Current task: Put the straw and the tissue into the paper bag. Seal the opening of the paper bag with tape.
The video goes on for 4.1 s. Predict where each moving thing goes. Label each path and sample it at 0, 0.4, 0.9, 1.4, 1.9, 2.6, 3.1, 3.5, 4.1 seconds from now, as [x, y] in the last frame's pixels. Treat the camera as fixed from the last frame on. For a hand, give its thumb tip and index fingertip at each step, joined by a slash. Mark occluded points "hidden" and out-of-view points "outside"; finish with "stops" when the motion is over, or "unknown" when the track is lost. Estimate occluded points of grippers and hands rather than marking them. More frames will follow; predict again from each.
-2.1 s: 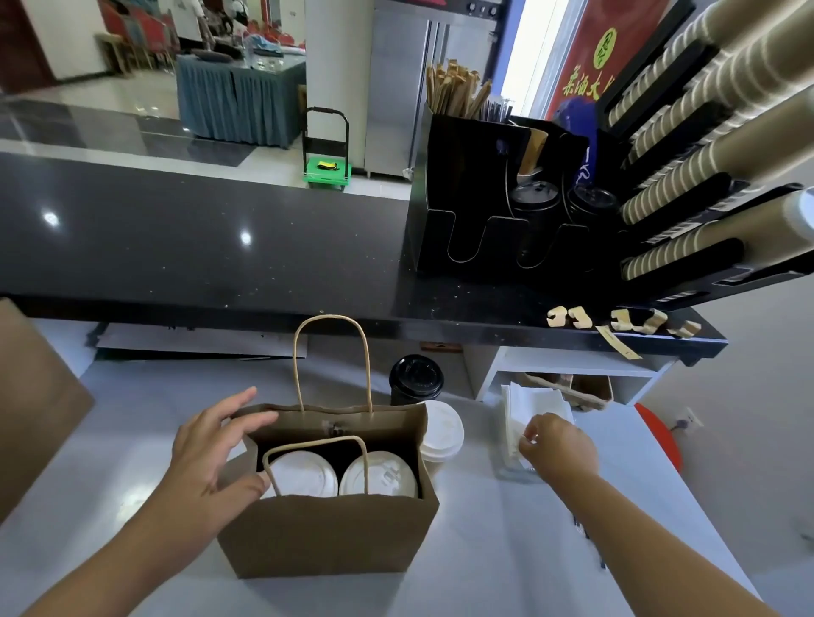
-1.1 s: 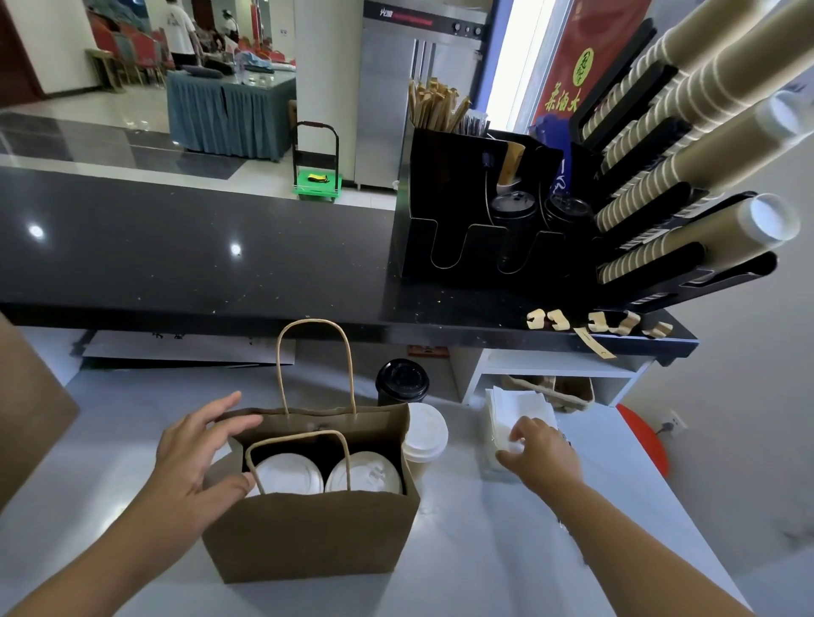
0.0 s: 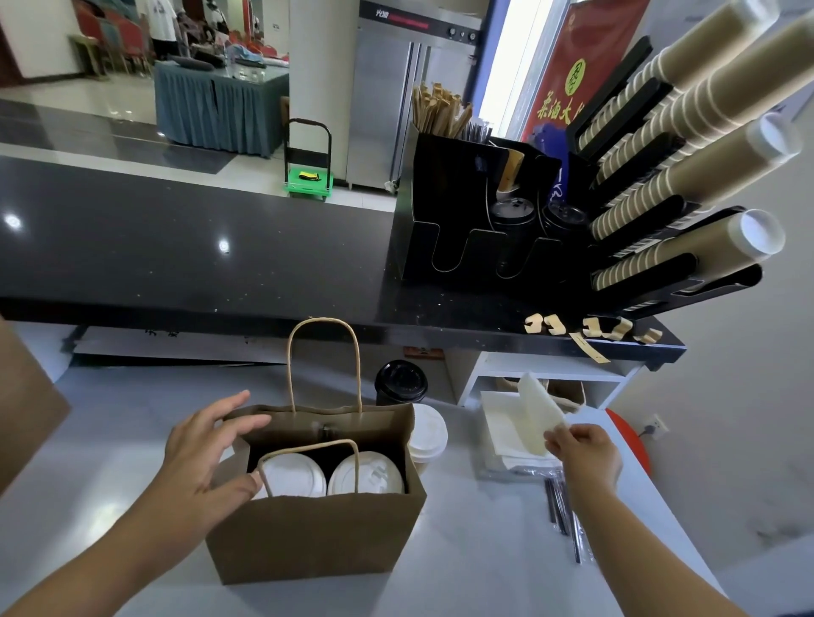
brown paper bag: [315, 501] [310, 503] [294, 517] [285, 521] [290, 512] [304, 509] [303, 509] [298, 497] [302, 499]
white tissue: [539, 412] [555, 421] [355, 396] [296, 454] [381, 456] stops
left hand: [258, 478]/[273, 418] [255, 485]/[273, 422] [269, 491]/[264, 406] [268, 495]/[264, 398] [212, 520]/[208, 408] [234, 483]/[251, 472] [246, 456]/[244, 462] [239, 450]/[238, 448] [257, 464]/[267, 438]
right hand: [556, 430]/[561, 432] [573, 430]/[571, 437] [327, 444]/[335, 444] [277, 499]/[281, 496] [422, 394]/[412, 398] [377, 498]/[378, 459] [384, 475]/[389, 472] [382, 467]/[393, 469] [392, 468]/[416, 464]

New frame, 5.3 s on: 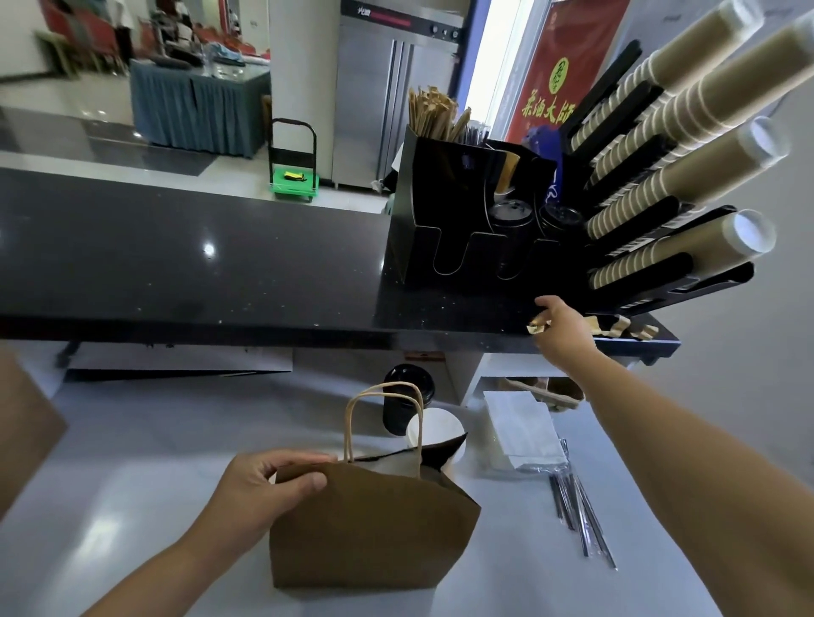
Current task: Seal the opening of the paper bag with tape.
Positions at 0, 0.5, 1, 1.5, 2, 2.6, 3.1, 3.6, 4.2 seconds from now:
brown paper bag: [371, 516] [372, 517] [380, 518] [371, 527] [371, 534] [374, 528] [371, 530] [371, 529] [378, 522]
tan tape strip: [537, 327] [535, 329] [365, 313] [311, 447] [302, 449] [302, 463] [317, 463] [312, 472] [310, 473]
left hand: [324, 481]/[330, 460] [323, 482]/[330, 459] [321, 479]/[328, 459] [322, 481]/[323, 465] [320, 482]/[304, 470] [321, 481]/[302, 469] [319, 480]/[316, 461] [314, 473]/[320, 465] [301, 458]/[324, 463]
right hand: [543, 339]/[538, 300] [543, 328]/[549, 332] [373, 326]/[386, 322] [318, 467]/[320, 460] [318, 465]/[318, 454] [317, 461]/[309, 453] [309, 469]/[316, 454] [317, 489]/[323, 491] [306, 486]/[312, 486]

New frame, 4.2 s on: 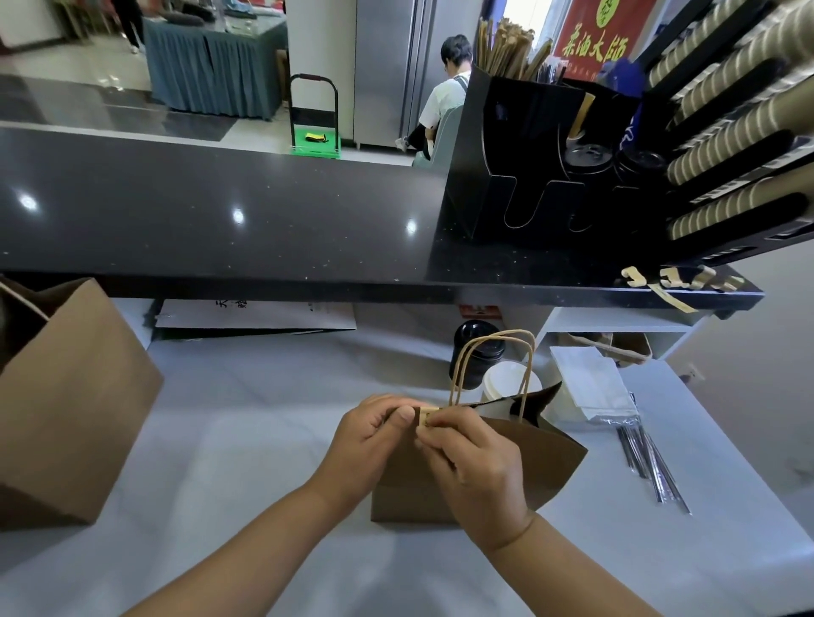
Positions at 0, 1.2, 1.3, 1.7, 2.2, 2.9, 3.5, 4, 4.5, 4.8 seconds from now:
brown paper bag: [460, 466] [455, 475] [454, 475] [456, 477] [453, 482] [452, 466] [452, 466] [452, 466] [452, 466] [447, 479]
tan tape strip: [633, 276] [633, 276] [633, 276] [633, 276] [633, 276] [633, 276] [638, 277] [663, 254] [574, 360] [576, 372]
left hand: [413, 403]/[436, 407] [436, 429]/[435, 413] [432, 428]/[432, 417] [426, 432]/[423, 424] [424, 435]/[422, 428] [501, 406]/[498, 348] [570, 367]/[520, 305] [559, 371]/[520, 331] [565, 452]/[554, 393] [551, 448]/[528, 390]
right hand: [422, 428]/[425, 429] [431, 418]/[423, 395] [430, 408]/[428, 399] [433, 409]/[426, 413] [434, 416]/[427, 408] [597, 374]/[589, 369] [649, 291]/[649, 281] [663, 258]/[664, 258] [573, 366]/[563, 362] [571, 374]/[556, 378]

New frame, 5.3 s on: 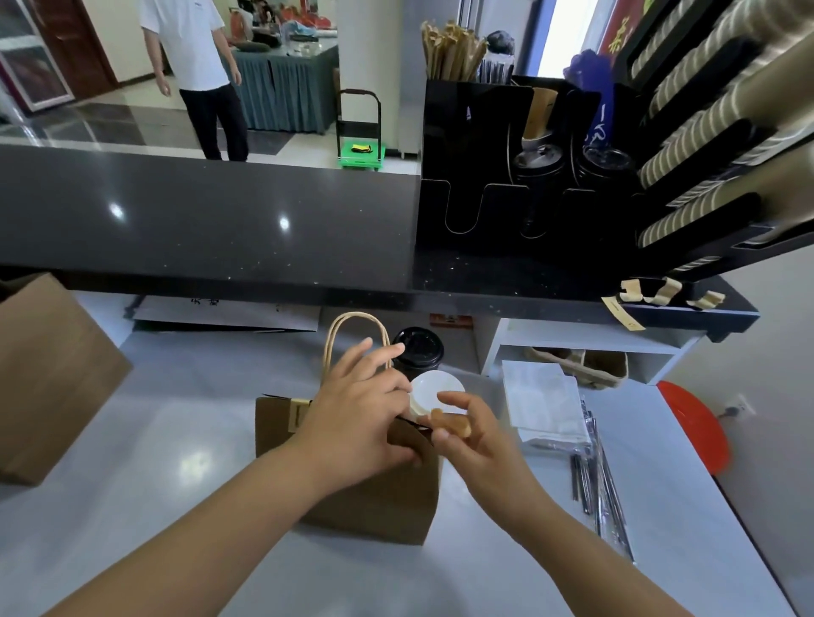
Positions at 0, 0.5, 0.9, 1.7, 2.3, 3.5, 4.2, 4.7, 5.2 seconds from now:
tan tape strip: [449, 422] [424, 447] [445, 390] [415, 395] [417, 412] [409, 407] stops
left hand: [425, 450]/[407, 423] [405, 434]/[405, 420] [408, 446]/[409, 416] [405, 444]/[403, 375] [403, 449]/[404, 380] [416, 433]/[415, 397] [420, 425]/[419, 358] [423, 418]/[416, 344] [421, 419]/[422, 347]
right hand: [424, 432]/[431, 400] [417, 456]/[422, 416] [433, 392]/[435, 391] [404, 406]/[413, 416] [402, 429]/[405, 424] [417, 446]/[420, 429] [416, 436]/[420, 416] [419, 442]/[422, 415] [419, 429]/[423, 413]

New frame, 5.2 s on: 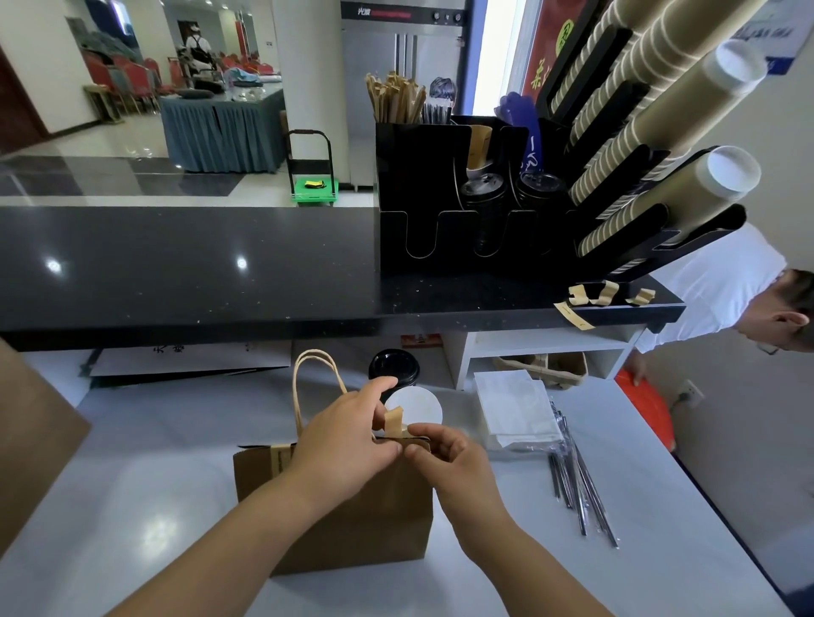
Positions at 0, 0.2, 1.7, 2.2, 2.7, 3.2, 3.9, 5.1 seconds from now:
brown paper bag: [351, 509] [352, 508] [349, 508] [348, 510] [345, 512] [339, 512] [323, 501] [272, 530]
tan tape strip: [280, 458] [280, 458] [280, 458] [280, 458] [280, 458] [276, 458] [270, 458] [205, 510]
tan tape strip: [393, 421] [395, 424] [396, 452] [395, 450] [395, 451] [386, 458] [378, 465] [323, 468]
left hand: [405, 435]/[399, 365] [402, 430]/[402, 370] [397, 457]/[407, 424] [404, 456]/[406, 387] [388, 494]/[395, 432] [362, 469]/[387, 407] [274, 446]/[278, 444] [213, 548]/[199, 503]
right hand: [404, 445]/[407, 428] [404, 440]/[406, 428] [404, 444]/[401, 434] [401, 447]/[401, 440] [399, 448]/[397, 442] [400, 453]/[397, 444] [373, 448]/[369, 445] [295, 436]/[298, 449]

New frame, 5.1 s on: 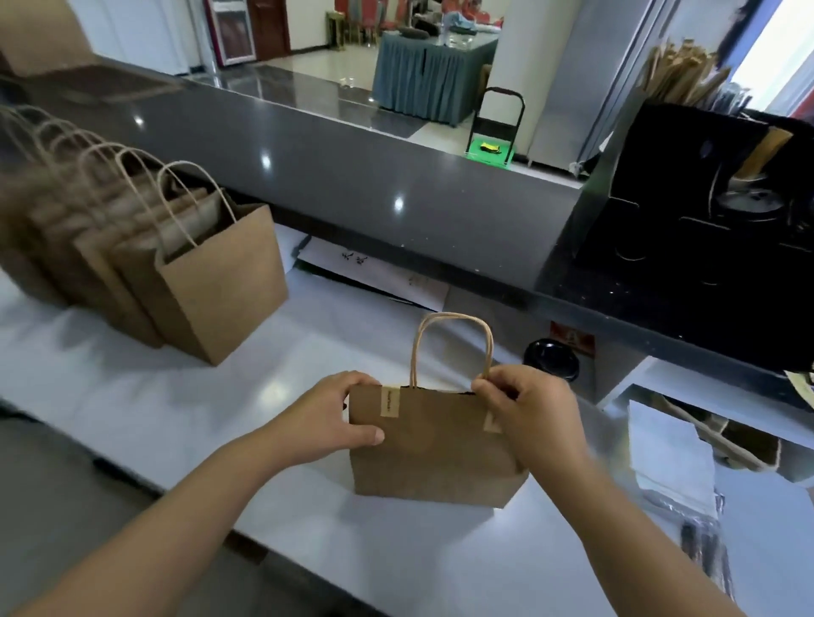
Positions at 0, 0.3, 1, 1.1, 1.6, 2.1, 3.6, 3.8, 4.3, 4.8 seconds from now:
brown paper bag: [432, 445] [346, 440] outside outside outside outside outside outside outside [17, 21]
tan tape strip: [390, 402] [286, 408] outside outside outside outside hidden hidden hidden hidden
tan tape strip: [492, 420] [395, 394] outside outside outside outside hidden hidden hidden hidden
left hand: [383, 433]/[383, 394] [268, 418]/[274, 400] outside outside outside outside outside outside outside outside
right hand: [476, 381]/[475, 393] [374, 357]/[376, 368] outside outside outside outside outside outside outside [21, 60]/[38, 46]

